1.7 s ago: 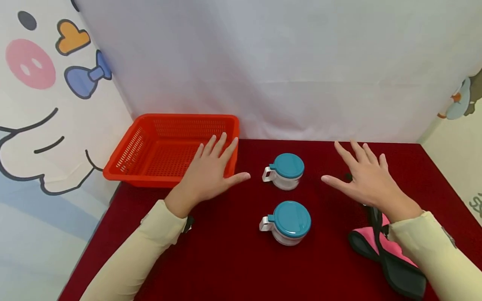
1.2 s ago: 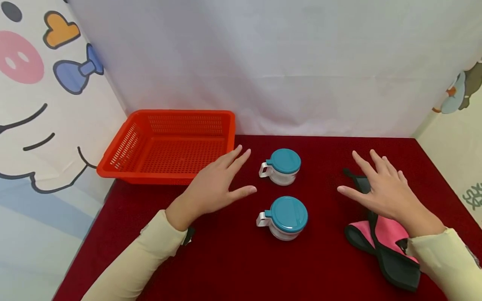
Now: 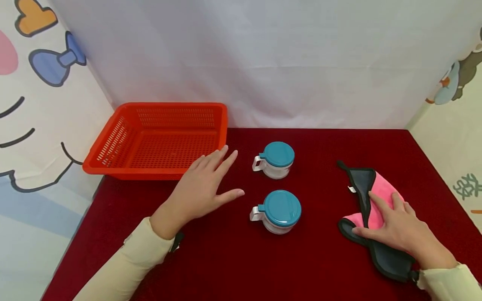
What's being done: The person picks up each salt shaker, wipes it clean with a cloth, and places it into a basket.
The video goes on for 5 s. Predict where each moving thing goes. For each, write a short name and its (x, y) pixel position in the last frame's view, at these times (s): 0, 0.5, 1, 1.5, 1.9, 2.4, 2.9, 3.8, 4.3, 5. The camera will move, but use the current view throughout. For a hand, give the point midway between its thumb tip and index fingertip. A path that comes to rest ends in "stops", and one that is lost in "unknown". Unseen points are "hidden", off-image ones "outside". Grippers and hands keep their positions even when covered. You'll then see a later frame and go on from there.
salt shaker with teal lid: (281, 212) (281, 212) (281, 212) (281, 212) (281, 212) (281, 212) (281, 212) (282, 212) (284, 210) (271, 182)
pink and gray cloth: (378, 217) (377, 219) (374, 216) (377, 198) (378, 183) (369, 178) (357, 181) (349, 182) (347, 187) (328, 183)
right hand: (355, 207) (357, 209) (364, 209) (377, 190) (383, 178) (377, 177) (370, 179) (363, 183) (362, 181) (352, 183)

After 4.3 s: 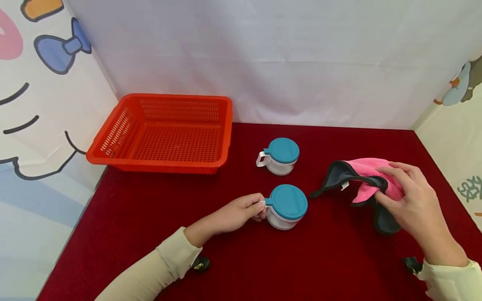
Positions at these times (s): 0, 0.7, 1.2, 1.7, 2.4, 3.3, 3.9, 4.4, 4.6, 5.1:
salt shaker with teal lid: (287, 207) (276, 178) (273, 168) (273, 168) (278, 173) (277, 174) (281, 183) (281, 176) (279, 176) (283, 177)
pink and gray cloth: (367, 181) (356, 180) (330, 190) (318, 198) (315, 186) (308, 200) (318, 194) (311, 203) (308, 207) (319, 191)
left hand: (261, 205) (245, 179) (239, 170) (239, 170) (245, 175) (240, 174) (245, 180) (244, 175) (243, 175) (247, 177)
right hand: (367, 180) (357, 182) (335, 191) (321, 199) (313, 174) (305, 190) (317, 177) (308, 187) (307, 189) (315, 175)

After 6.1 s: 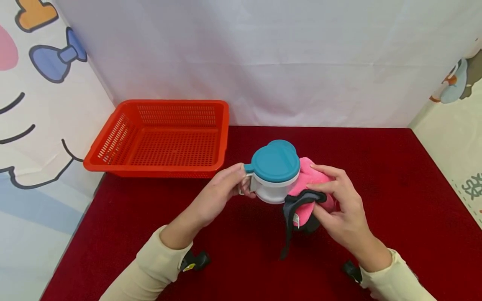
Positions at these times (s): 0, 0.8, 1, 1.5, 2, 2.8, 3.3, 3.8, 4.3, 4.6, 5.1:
salt shaker with teal lid: (275, 173) (277, 168) (274, 164) (274, 160) (275, 162) (270, 159) (272, 158) (271, 158) (269, 158) (267, 155) (270, 161)
pink and gray cloth: (306, 193) (300, 184) (294, 186) (294, 187) (296, 181) (296, 175) (284, 177) (287, 169) (278, 179) (279, 181) (291, 177)
left hand: (241, 178) (246, 173) (244, 171) (245, 171) (247, 170) (243, 168) (247, 168) (250, 169) (251, 168) (245, 166) (242, 169)
right hand: (301, 192) (291, 190) (285, 194) (285, 192) (285, 188) (285, 181) (271, 185) (272, 176) (265, 188) (269, 187) (284, 177)

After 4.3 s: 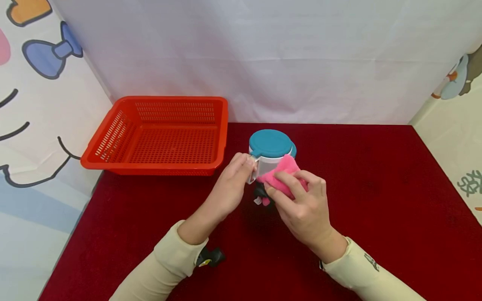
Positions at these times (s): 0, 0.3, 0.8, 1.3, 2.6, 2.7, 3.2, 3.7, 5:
salt shaker with teal lid: (270, 156) (268, 153) (270, 159) (268, 156) (268, 170) (269, 171) (275, 177) (276, 179) (290, 206)
pink and gray cloth: (278, 177) (280, 179) (291, 175) (283, 190) (301, 201) (306, 200) (314, 194) (309, 205) (326, 190)
left hand: (251, 166) (245, 164) (241, 167) (235, 164) (233, 170) (234, 171) (238, 174) (237, 176) (256, 194)
right hand: (265, 186) (269, 185) (285, 175) (280, 187) (294, 186) (299, 183) (306, 174) (300, 180) (307, 171)

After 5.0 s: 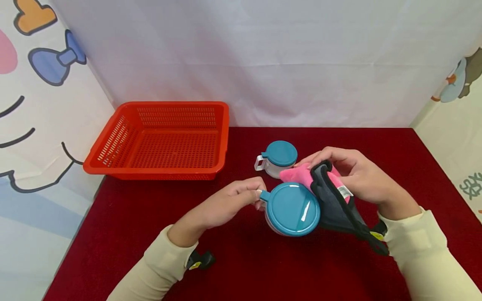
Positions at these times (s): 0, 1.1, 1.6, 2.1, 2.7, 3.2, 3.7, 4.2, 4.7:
salt shaker with teal lid: (291, 209) (300, 231) (303, 236) (307, 239) (299, 217) (292, 182) (288, 173) (285, 171) (284, 179)
pink and gray cloth: (328, 192) (324, 201) (320, 202) (321, 203) (329, 196) (328, 190) (317, 189) (312, 189) (324, 192)
left hand: (258, 197) (266, 212) (270, 218) (275, 221) (266, 203) (259, 181) (254, 175) (253, 177) (258, 186)
right hand: (308, 174) (299, 188) (292, 193) (291, 194) (308, 182) (321, 174) (313, 187) (308, 190) (315, 174)

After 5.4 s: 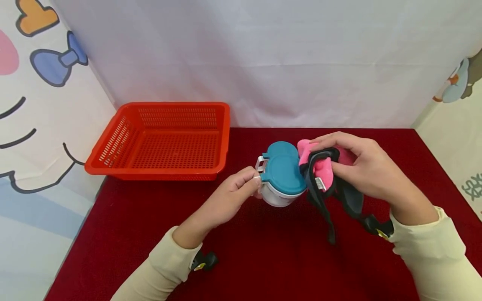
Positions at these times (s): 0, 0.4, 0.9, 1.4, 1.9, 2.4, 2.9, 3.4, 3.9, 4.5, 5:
salt shaker with teal lid: (284, 180) (287, 184) (288, 192) (271, 195) (276, 173) (281, 173) (286, 182) (273, 189) (271, 180) (271, 176) (276, 178)
pink and gray cloth: (326, 174) (324, 179) (309, 179) (292, 186) (295, 178) (320, 180) (322, 179) (294, 185) (293, 184) (290, 181) (302, 174)
left hand: (256, 185) (258, 187) (262, 191) (264, 184) (252, 176) (249, 178) (255, 186) (261, 183) (248, 174) stops
right hand: (309, 157) (306, 161) (291, 166) (277, 180) (290, 182) (314, 165) (306, 162) (285, 175) (288, 185) (283, 182) (294, 166)

